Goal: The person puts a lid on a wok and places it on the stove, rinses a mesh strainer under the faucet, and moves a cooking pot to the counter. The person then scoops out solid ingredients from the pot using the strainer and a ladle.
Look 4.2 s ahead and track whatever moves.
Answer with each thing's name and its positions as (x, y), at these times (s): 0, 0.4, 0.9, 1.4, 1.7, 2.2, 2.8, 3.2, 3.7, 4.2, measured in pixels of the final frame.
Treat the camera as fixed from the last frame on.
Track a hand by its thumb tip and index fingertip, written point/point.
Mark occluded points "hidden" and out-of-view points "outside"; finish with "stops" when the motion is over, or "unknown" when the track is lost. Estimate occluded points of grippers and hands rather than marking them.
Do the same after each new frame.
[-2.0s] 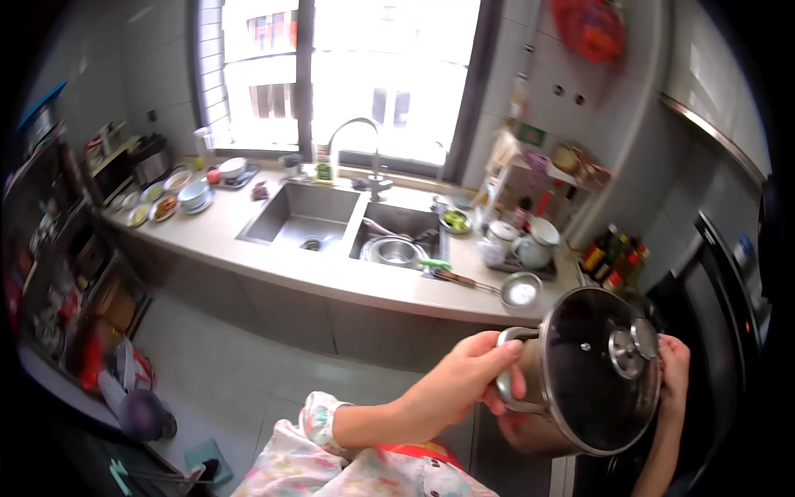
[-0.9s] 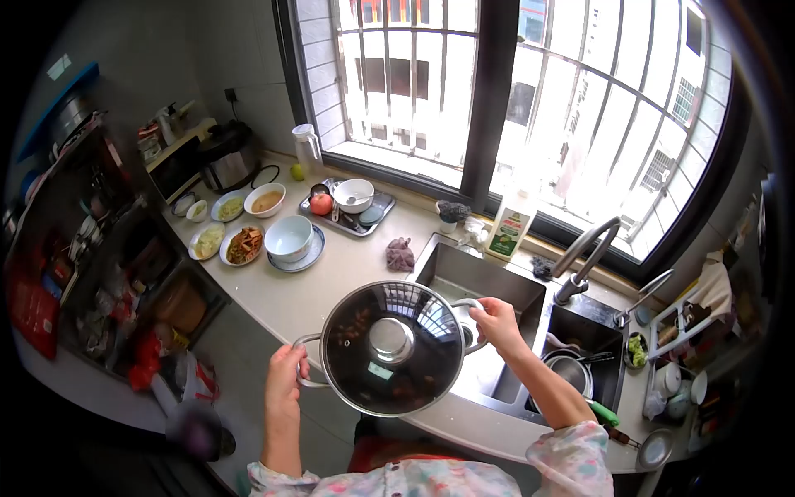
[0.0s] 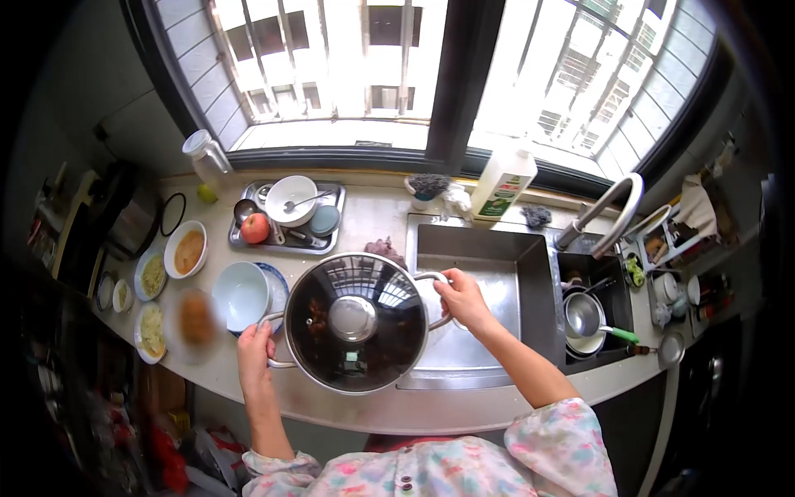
left hand: (267, 322)/(269, 332) (355, 397)/(336, 391) (643, 454)/(648, 449) (664, 492)/(664, 490) unknown
right hand: (435, 284)/(435, 282) (531, 382)/(532, 367) (639, 489)/(639, 484) unknown

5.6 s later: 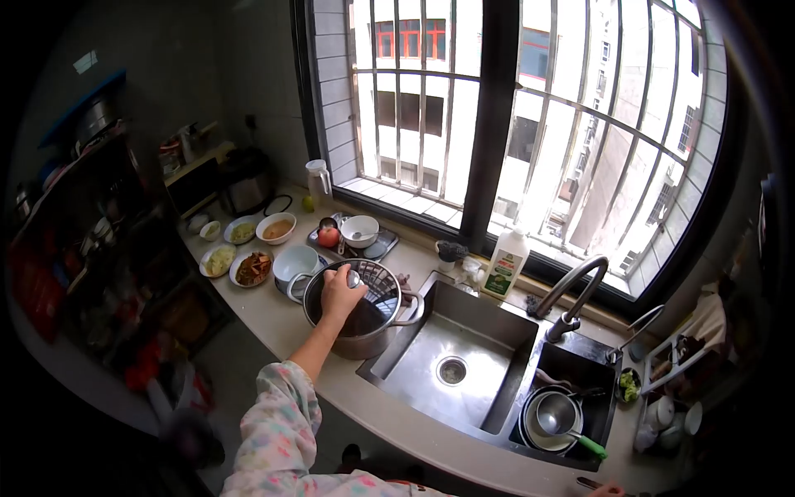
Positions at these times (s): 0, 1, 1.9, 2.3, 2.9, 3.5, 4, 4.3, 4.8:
glass pot lid with steel knob: (353, 296) (340, 225) (349, 230) stops
mesh strainer with wooden handle: hidden (505, 320) (412, 236) (384, 229) (393, 246) (416, 246) (386, 249) (355, 260) (321, 251)
steel ladle with black handle: hidden hidden hidden hidden hidden hidden (583, 374) (563, 372) (476, 398)
left hand: (361, 286)/(349, 268) (340, 213)/(345, 206) (355, 267)/(364, 273) (361, 311)/(367, 309) (346, 329)/(342, 322) (365, 321)/(362, 319) (343, 320)/(341, 318) (318, 331)/(321, 321) (293, 323)/(297, 312)
right hand: (617, 482)/(622, 488) (422, 373)/(438, 357) (372, 318)/(402, 303) (357, 347)/(374, 320) (585, 392)/(587, 387) (601, 390)/(600, 391) (597, 427)/(604, 427) (566, 443)/(573, 442) (482, 463)/(491, 456)

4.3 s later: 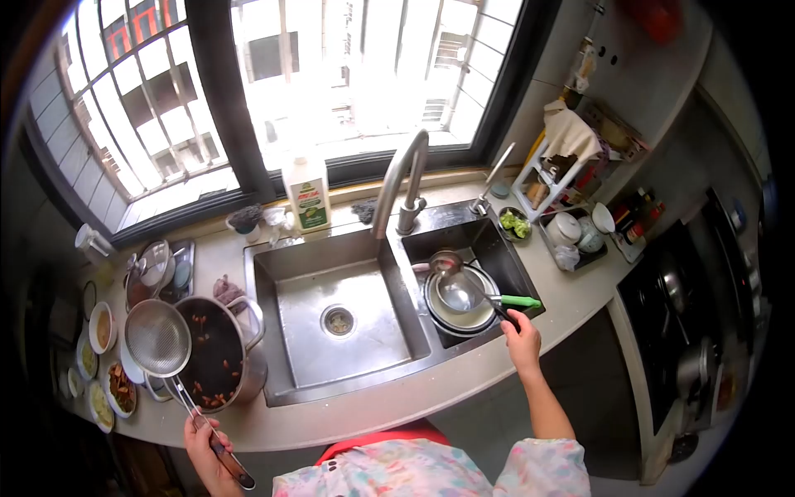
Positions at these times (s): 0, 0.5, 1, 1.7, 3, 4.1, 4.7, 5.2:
mesh strainer with wooden handle: (158, 337) (132, 352) (144, 343) (170, 336) (196, 359) (190, 367) (181, 372) (178, 370)
steel ladle with black handle: (446, 263) (382, 342) (455, 296) (452, 282) (287, 305) (206, 333) (194, 339) (176, 349)
left hand: (204, 423)/(196, 409) (183, 434)/(175, 418) (191, 431)/(182, 415) (197, 437)/(180, 415) (187, 428)/(194, 418) (196, 439)/(202, 424) (188, 439)/(197, 425) (188, 450)/(197, 432)
right hand: (503, 324)/(508, 317) (444, 390)/(445, 378) (476, 323)/(487, 317) (497, 340)/(503, 323) (389, 362)/(378, 355) (308, 398)/(284, 392) (284, 413)/(260, 406) (271, 424)/(247, 422)

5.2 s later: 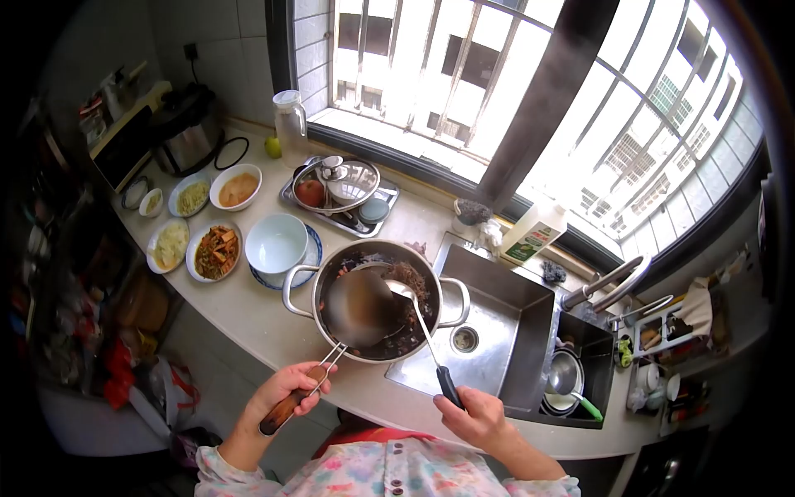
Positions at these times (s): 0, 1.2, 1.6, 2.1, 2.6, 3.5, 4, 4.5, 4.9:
mesh strainer with wooden handle: (368, 306) (377, 298) (374, 297) (377, 297) (372, 282) (354, 281) (358, 261) (353, 255) (332, 269)
steel ladle with black handle: (396, 291) (381, 293) (391, 273) (403, 279) hidden hidden (373, 322) (382, 310) (393, 314)
left hand: (311, 384)/(333, 371) (327, 388)/(344, 374) (326, 388)/(342, 373) (328, 389)/(342, 373) (304, 388)/(324, 369) (295, 376)/(314, 360) (300, 352)/(317, 339) (294, 351)/(313, 334) (288, 368)/(300, 350)
right hand: (453, 408)/(443, 399) (438, 410)/(431, 397) (448, 403)/(439, 393) (457, 399)/(454, 387) (450, 360)/(448, 344) (428, 331)/(417, 328) (456, 310)/(444, 308) (478, 324)/(466, 316) (486, 310)/(474, 307)

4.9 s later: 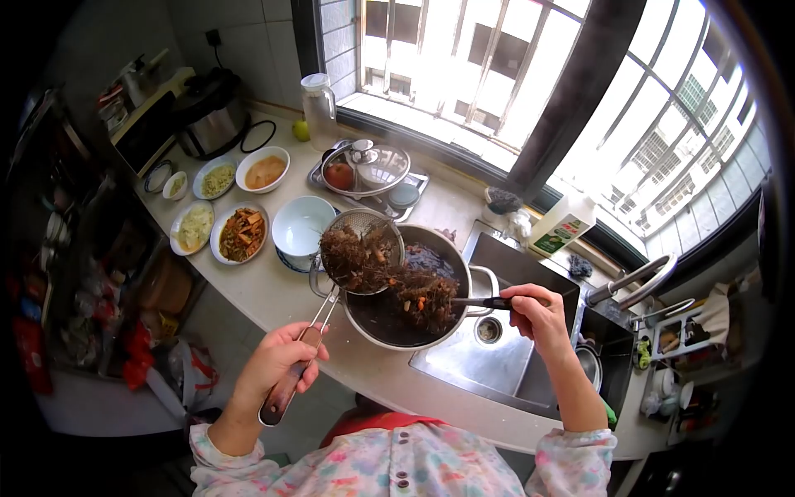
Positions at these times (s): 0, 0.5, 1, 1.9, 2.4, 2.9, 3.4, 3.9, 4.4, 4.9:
mesh strainer with wooden handle: (363, 251) (377, 289) (388, 289) (397, 302) (411, 307) (404, 298) (412, 304) (405, 303) (412, 285) (397, 279)
steel ladle with black handle: (422, 299) (403, 284) (386, 278) (405, 293) (398, 290) (424, 259) (385, 287) (403, 266) hidden hidden
left hand: (312, 352)/(325, 333) (331, 374)/(343, 358) (345, 373)/(358, 362) (350, 386)/(363, 371) (358, 392)/(371, 376) (356, 387)/(367, 370) (360, 388)/(372, 373) (348, 394)/(366, 378) (326, 399)/(350, 375) (323, 394)/(345, 369)
right hand: (516, 299)/(505, 297) (510, 268)/(497, 265) (446, 381)/(429, 364) (485, 403)/(474, 393) (482, 384)/(474, 377) (501, 372)/(495, 369) (484, 377)/(467, 372) (498, 377)/(488, 373) (498, 350)/(499, 337) (440, 326)/(438, 316)

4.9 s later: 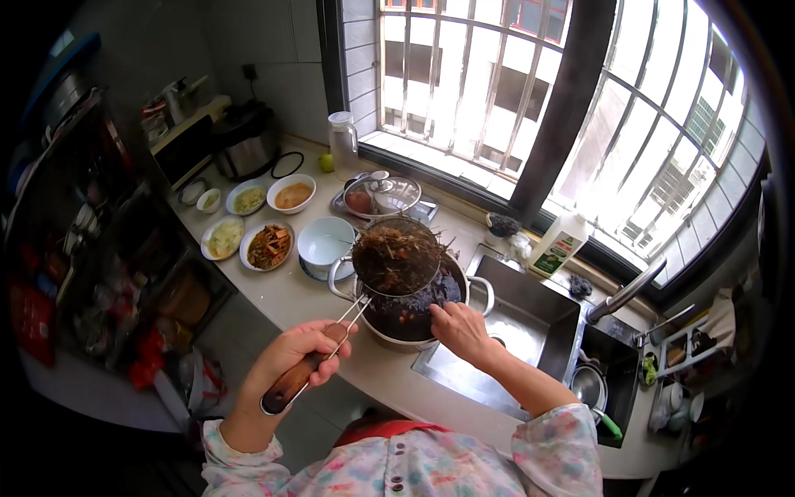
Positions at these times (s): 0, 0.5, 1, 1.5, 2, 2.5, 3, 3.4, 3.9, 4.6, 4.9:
mesh strainer with wooden handle: (396, 257) (393, 258) (395, 255) (400, 254) (395, 256) (380, 271) (407, 281) (405, 286) (402, 288) (411, 294) (412, 292)
steel ladle with black handle: hidden hidden (390, 307) (395, 306) (418, 300) (442, 283) (421, 253) (411, 262) (417, 251) (416, 258) (427, 249)
left hand: (330, 344)/(351, 332) (332, 342)/(354, 330) (334, 334)/(353, 324) (338, 331)/(356, 323) (336, 335)/(353, 324) (331, 347)/(345, 336) (354, 357)/(370, 347) (352, 366)/(369, 354) (349, 373)/(366, 358) (355, 371)/(369, 359) (355, 369)/(370, 356)
right hand: (438, 321)/(437, 312) (424, 324)/(417, 316) (461, 308)/(451, 308) (477, 309)/(466, 308) (500, 310)/(490, 309) (527, 292)/(517, 291) (479, 328)/(475, 309) (483, 350)/(474, 335) (491, 336)/(487, 320) (502, 310)/(494, 300) (526, 281)/(516, 276)

